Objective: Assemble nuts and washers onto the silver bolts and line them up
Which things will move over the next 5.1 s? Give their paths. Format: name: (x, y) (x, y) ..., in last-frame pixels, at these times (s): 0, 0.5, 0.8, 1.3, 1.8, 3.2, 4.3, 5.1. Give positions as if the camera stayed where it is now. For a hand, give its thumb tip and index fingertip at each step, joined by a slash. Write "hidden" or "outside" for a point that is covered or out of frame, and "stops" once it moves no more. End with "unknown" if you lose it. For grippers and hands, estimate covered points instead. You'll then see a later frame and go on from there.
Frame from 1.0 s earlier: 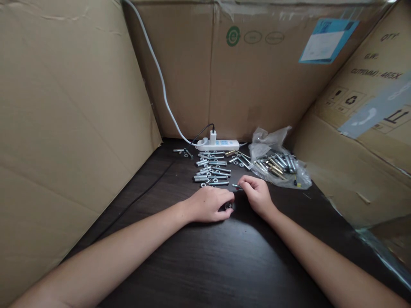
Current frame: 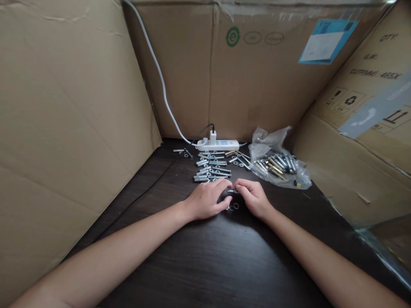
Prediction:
silver bolt: (236, 189) (238, 191) (239, 192) (242, 215) (244, 213) (259, 176) (249, 172) (249, 172)
silver bolt sleeve: (232, 191) (228, 196) (229, 192) (215, 207) (222, 204) hidden (236, 170) (236, 170)
silver hex nut: (229, 209) (229, 209) (229, 209) (229, 209) (229, 209) (229, 209) (245, 178) (238, 173)
left hand: (230, 198)/(231, 191) (231, 200)/(231, 195) (227, 196)/(226, 194) (214, 204)/(211, 204) (219, 207)/(217, 204) (239, 175)/(236, 175) (242, 211)/(244, 205) (245, 218)/(248, 212)
right hand: (237, 186)/(236, 195) (234, 191)/(231, 196) (244, 188)/(249, 196) (246, 217)/(245, 219) (248, 215)/(245, 213) (265, 181)/(260, 178) (248, 186)/(242, 186) (288, 170)/(284, 168)

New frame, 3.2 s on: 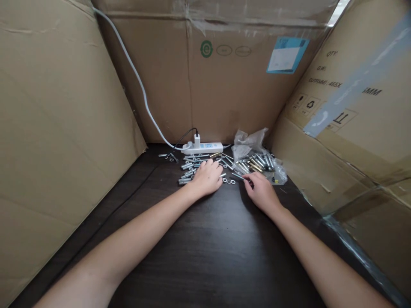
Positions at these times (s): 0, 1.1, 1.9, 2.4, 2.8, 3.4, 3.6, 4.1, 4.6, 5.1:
silver bolt: (240, 176) (230, 173) stops
brass-tinted bolt: hidden hidden hidden hidden hidden hidden hidden (261, 163) (224, 186) (222, 199)
brass-tinted bolt sleeve: hidden hidden hidden hidden hidden hidden hidden (255, 163) (217, 185) (217, 198)
brass-tinted hex nut: hidden hidden hidden hidden hidden hidden hidden hidden (207, 184) (212, 197)
left hand: (222, 177)/(220, 177) (224, 211)/(226, 205) (227, 217)/(230, 211) (227, 216)/(230, 210) (227, 217)/(230, 211) (227, 216)/(230, 211) (227, 216)/(230, 210) (227, 209)/(230, 200) (209, 189)/(212, 184) (210, 201)/(216, 196)
right hand: (246, 181)/(242, 178) (231, 187)/(226, 187) (266, 169)/(263, 168) (257, 171)/(257, 168) (260, 171)/(260, 169) (260, 170)/(260, 168) (259, 170)/(260, 171) (263, 163)/(264, 163) (228, 185)/(228, 187) (223, 198)/(221, 206)

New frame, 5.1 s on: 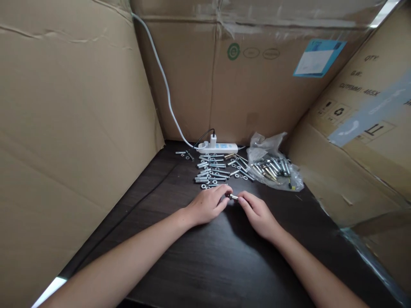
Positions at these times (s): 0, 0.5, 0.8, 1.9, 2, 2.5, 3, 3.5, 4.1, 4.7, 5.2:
brass-tinted bolt: (239, 198) (242, 201) (244, 200) stops
left hand: (228, 200)/(233, 195) (228, 199)/(229, 199) (227, 196)/(227, 201) (227, 199)/(229, 202) (227, 198)/(228, 204) (227, 201)/(230, 197) (227, 196)/(229, 197) (228, 196)/(231, 195) (227, 195)/(230, 194) (229, 197)/(229, 202) (228, 197)/(232, 197)
right hand: (240, 198)/(238, 206) (237, 201)/(234, 203) (237, 202)/(233, 198) (240, 201)/(235, 199) (240, 201)/(236, 198) (240, 202)/(236, 199) stops

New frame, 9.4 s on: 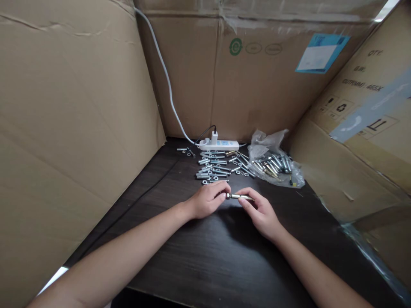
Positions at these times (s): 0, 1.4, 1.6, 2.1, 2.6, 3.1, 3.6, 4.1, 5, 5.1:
brass-tinted hex nut: (228, 196) (226, 192) (224, 194) (220, 199) hidden hidden hidden hidden hidden hidden
left hand: (226, 195)/(230, 198) (228, 190)/(222, 195) (229, 189)/(224, 194) (230, 188)/(230, 196) (232, 192)/(229, 198) (231, 194)/(229, 199) (230, 198)/(228, 199) (232, 198)/(228, 200) (236, 197)/(233, 202) (237, 196)/(233, 202)

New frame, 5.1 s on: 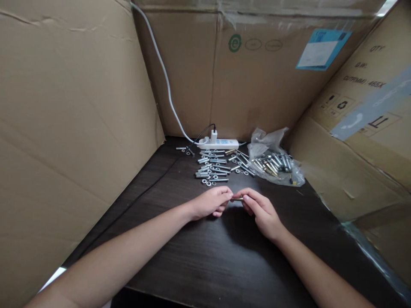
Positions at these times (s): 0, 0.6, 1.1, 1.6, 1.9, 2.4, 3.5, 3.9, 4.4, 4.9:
brass-tinted bolt: (241, 198) (256, 183) (253, 182) (252, 177) (250, 175) (253, 179) (253, 180) (251, 175) stops
brass-tinted bolt sleeve: (233, 198) (234, 196) (233, 196) (234, 186) (235, 180) (236, 172) stops
brass-tinted washer: hidden hidden hidden hidden hidden hidden (243, 186) (243, 186) (245, 179) (245, 178)
left hand: (236, 195)/(232, 200) (230, 198)/(227, 198) (232, 197)/(228, 196) (236, 174)/(233, 172) (237, 174)/(235, 171) (245, 191)/(249, 191) (240, 183)/(239, 185) (229, 175)/(233, 179) (232, 177)/(241, 177) (246, 194)/(246, 196)
right hand: (244, 196)/(236, 199) (265, 179)/(260, 180) (262, 181)/(259, 181) (259, 182)/(254, 181) (258, 182)/(253, 180) (261, 181)/(254, 180) (258, 185)/(256, 185) (253, 188)/(246, 187) (247, 193)/(239, 184) (280, 177)/(275, 171)

